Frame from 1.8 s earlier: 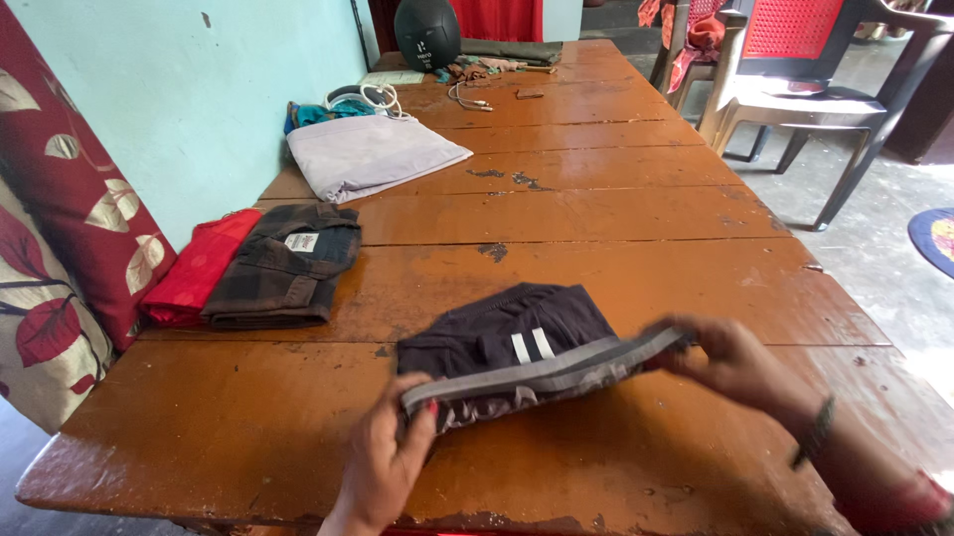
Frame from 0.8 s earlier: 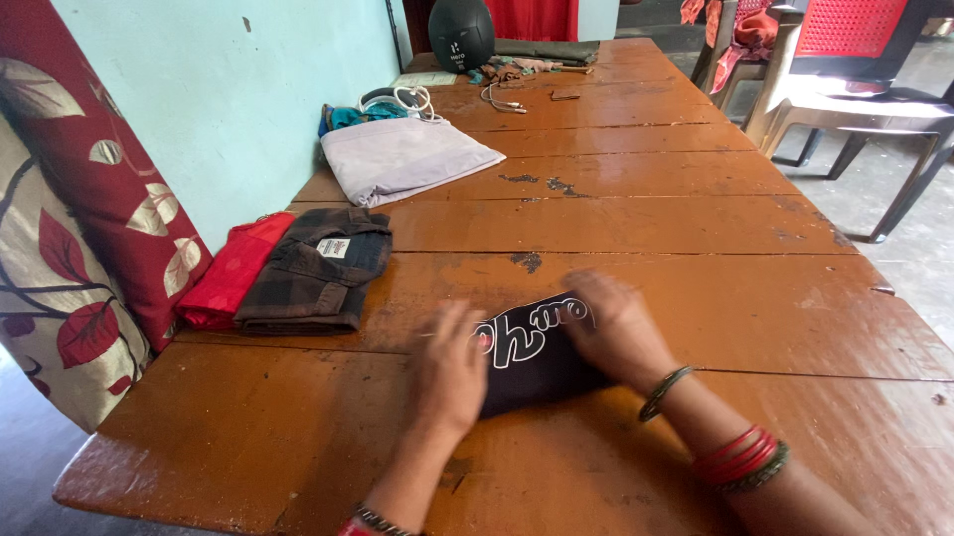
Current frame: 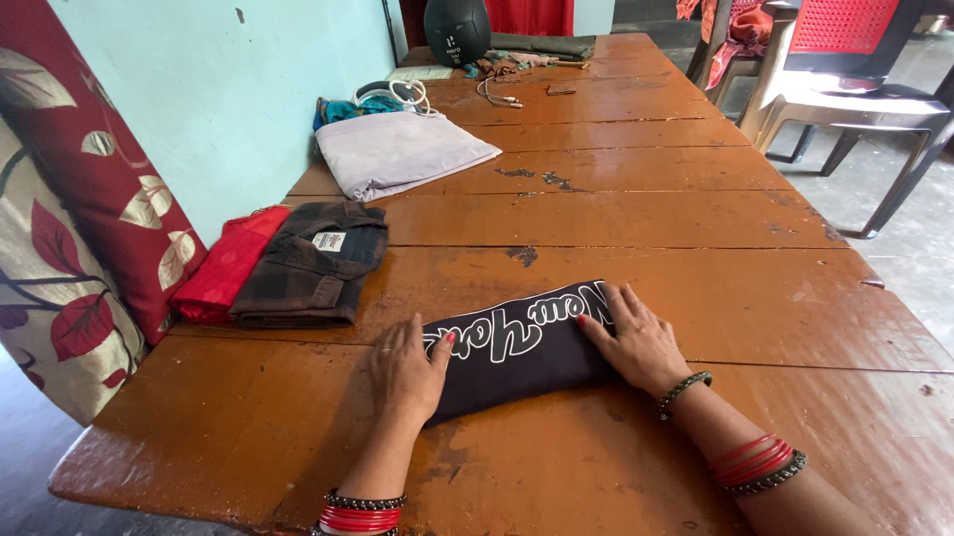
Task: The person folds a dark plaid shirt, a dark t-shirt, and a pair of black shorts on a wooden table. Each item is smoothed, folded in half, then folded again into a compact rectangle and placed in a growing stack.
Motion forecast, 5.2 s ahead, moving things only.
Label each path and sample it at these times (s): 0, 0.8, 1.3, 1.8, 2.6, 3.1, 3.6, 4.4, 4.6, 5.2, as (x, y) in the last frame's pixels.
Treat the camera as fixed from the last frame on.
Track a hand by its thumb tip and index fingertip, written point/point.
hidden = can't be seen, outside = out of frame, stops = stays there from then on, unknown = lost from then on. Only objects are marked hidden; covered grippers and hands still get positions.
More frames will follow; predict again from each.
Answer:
dark New York t-shirt: (522, 348) (533, 366) (539, 305) (551, 356) (543, 351) (540, 359) (541, 351) (552, 347) stops
left hand: (449, 333)/(411, 311) (444, 358)/(427, 342) (429, 340)/(438, 316) (455, 357)/(463, 333) (458, 389)/(447, 355) (431, 398)/(437, 391) (442, 400)/(445, 392) (451, 400)/(442, 397) (450, 401)/(441, 397) (440, 401)/(448, 398)
right hand: (581, 320)/(608, 280) (599, 338)/(601, 321) (638, 315)/(641, 295) (645, 312)/(632, 301) (563, 361)/(555, 346) (590, 383)/(570, 373) (515, 402)/(524, 376) (488, 375)/(499, 372) (492, 377)/(501, 377) (495, 401)/(484, 390)

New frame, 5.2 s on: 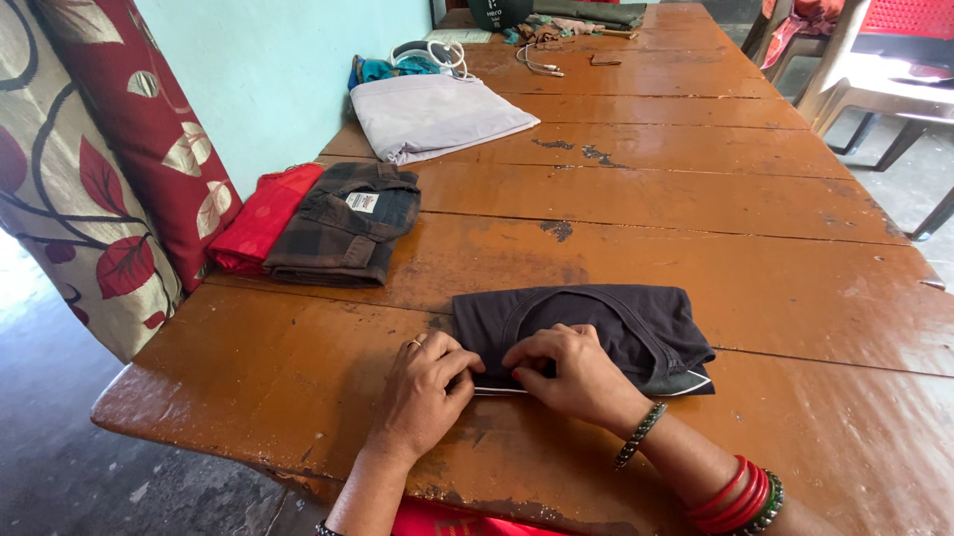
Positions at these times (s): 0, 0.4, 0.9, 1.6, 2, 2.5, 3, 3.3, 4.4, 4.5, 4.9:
dark New York t-shirt: (581, 328) (580, 324) (583, 325) (579, 331) (575, 335) (574, 330) (572, 335) (573, 339) (575, 338) (576, 337) (564, 343)
left hand: (465, 372)/(473, 369) (447, 365)/(456, 366) (458, 372)/(455, 364) (533, 300)/(526, 271) (536, 352)/(517, 297) (565, 330)/(556, 281) (571, 389)/(555, 317) (561, 416)/(547, 340) (491, 314)/(468, 309) (490, 315)/(481, 308) (493, 322)/(504, 317)
right hand: (521, 375)/(511, 363) (525, 381)/(524, 378) (524, 382)/(524, 378) (661, 287)/(662, 245) (626, 333)/(620, 293) (578, 337)/(573, 283) (590, 389)/(588, 317) (598, 406)/(595, 330) (660, 337)/(680, 308) (659, 336)/(678, 308) (662, 317)/(683, 295)

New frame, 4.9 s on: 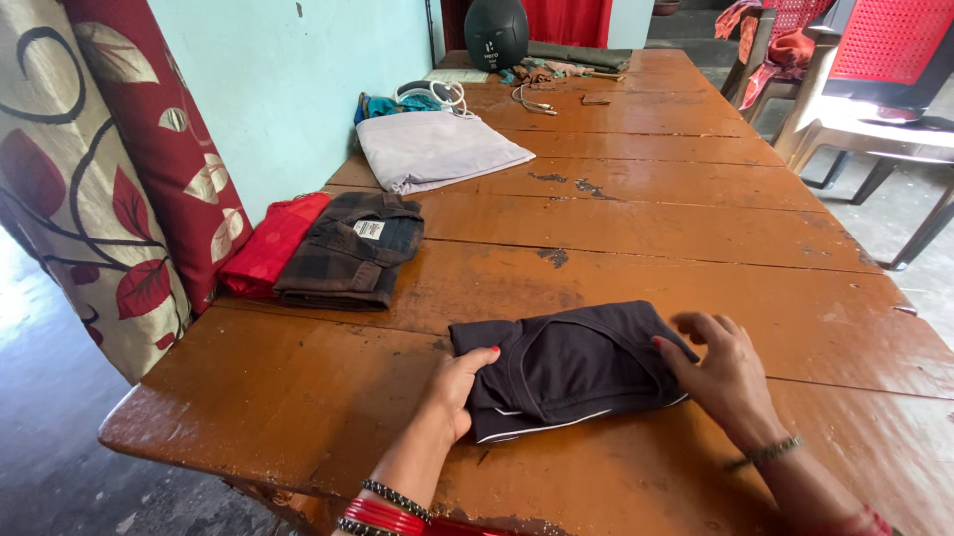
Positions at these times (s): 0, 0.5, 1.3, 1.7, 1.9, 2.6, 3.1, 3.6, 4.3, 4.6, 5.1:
dark New York t-shirt: (566, 368) (541, 342) (287, 216) (282, 226) (275, 220) stops
black pants with tan stripe: hidden hidden hidden hidden hidden outside outside outside outside outside (713, 349)
left hand: (496, 347)/(505, 342) (470, 332)/(482, 327) (264, 233)/(254, 242) (256, 255)/(216, 258) (250, 268)/(191, 252) (752, 364)/(771, 351) (872, 386)/(901, 399) (832, 371)/(853, 373) (845, 399)/(860, 379) (865, 421)/(844, 361) (425, 237)/(423, 238)
right hand: (660, 343)/(679, 322) (581, 416)/(589, 378) (350, 286)/(349, 252) (440, 342)/(433, 304) (476, 362)/(471, 319) (697, 412)/(689, 381) (838, 441)/(827, 408) outside outside (751, 207)/(804, 135) (779, 434)/(780, 351)

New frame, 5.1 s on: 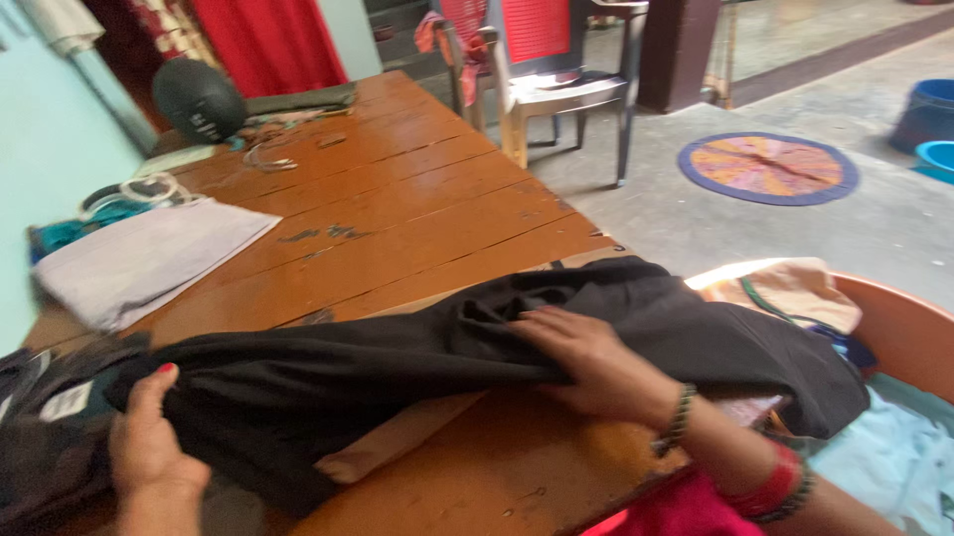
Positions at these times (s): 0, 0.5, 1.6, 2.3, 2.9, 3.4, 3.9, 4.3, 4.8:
black pants with tan stripe: (477, 350) (442, 387) (407, 306) (468, 316) (457, 353) (415, 333) (414, 343) (426, 355) (454, 382)
left hand: (167, 373)/(172, 372) (229, 481)/(216, 461) (116, 344)/(131, 309) (245, 365)/(233, 302) (227, 395)/(202, 348) (144, 414)/(144, 385) (377, 381)/(387, 355) (267, 385)/(261, 373) (253, 396)/(242, 392)
right hand: (550, 392)/(520, 328) (545, 376)/(526, 342) (516, 184)/(504, 147) (559, 153)/(568, 134) (484, 199)/(487, 186) (409, 381)/(405, 373) (446, 391)/(438, 352) (627, 400)/(615, 338) (712, 499)/(693, 465)

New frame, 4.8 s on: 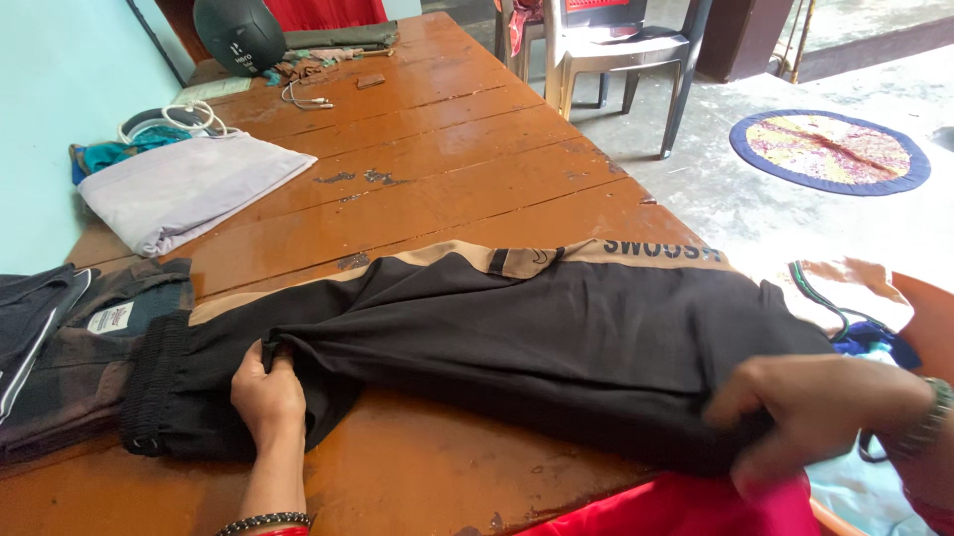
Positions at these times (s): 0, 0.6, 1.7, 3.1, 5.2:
black pants with tan stripe: (492, 339) (497, 353) (455, 371) (478, 379) (526, 334)
left hand: (284, 334)/(274, 329) (290, 340)/(280, 335) (186, 393)/(144, 358) (829, 446)/(828, 421) (365, 384)/(361, 364)
right hand: (753, 484)/(732, 448) (643, 384)/(645, 337) (693, 259)/(684, 244) (833, 355)/(808, 336) unknown

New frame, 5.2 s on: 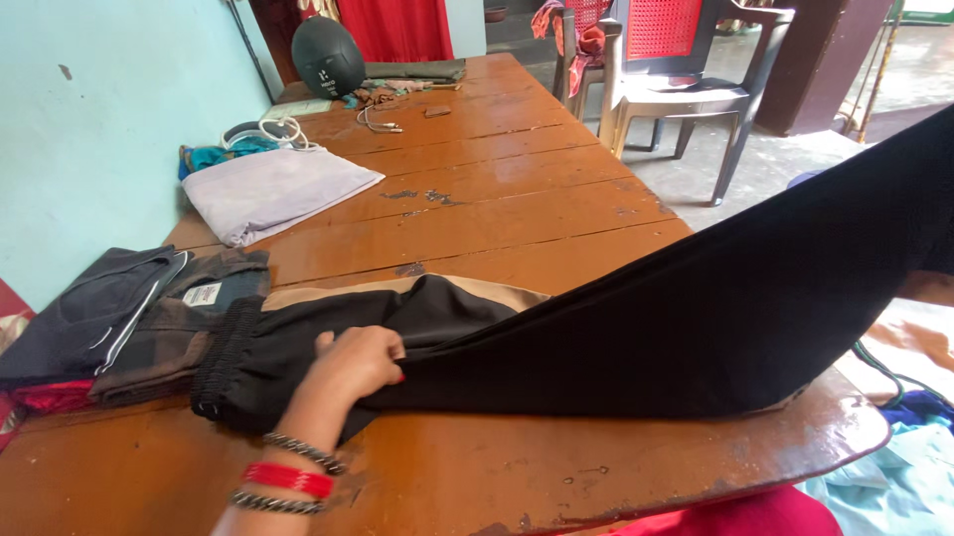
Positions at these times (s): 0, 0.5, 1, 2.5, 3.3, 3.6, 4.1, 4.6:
black pants with tan stripe: (552, 354) (546, 358) (526, 341) (443, 309) (421, 325) (422, 322) (415, 329) (414, 331)
left hand: (396, 381)/(395, 363) (395, 425)/(389, 395) (366, 343)/(360, 335) (487, 357)/(490, 330) (576, 334)/(572, 298) (571, 331)/(575, 299) (601, 336)/(602, 327) (627, 353)/(609, 349)

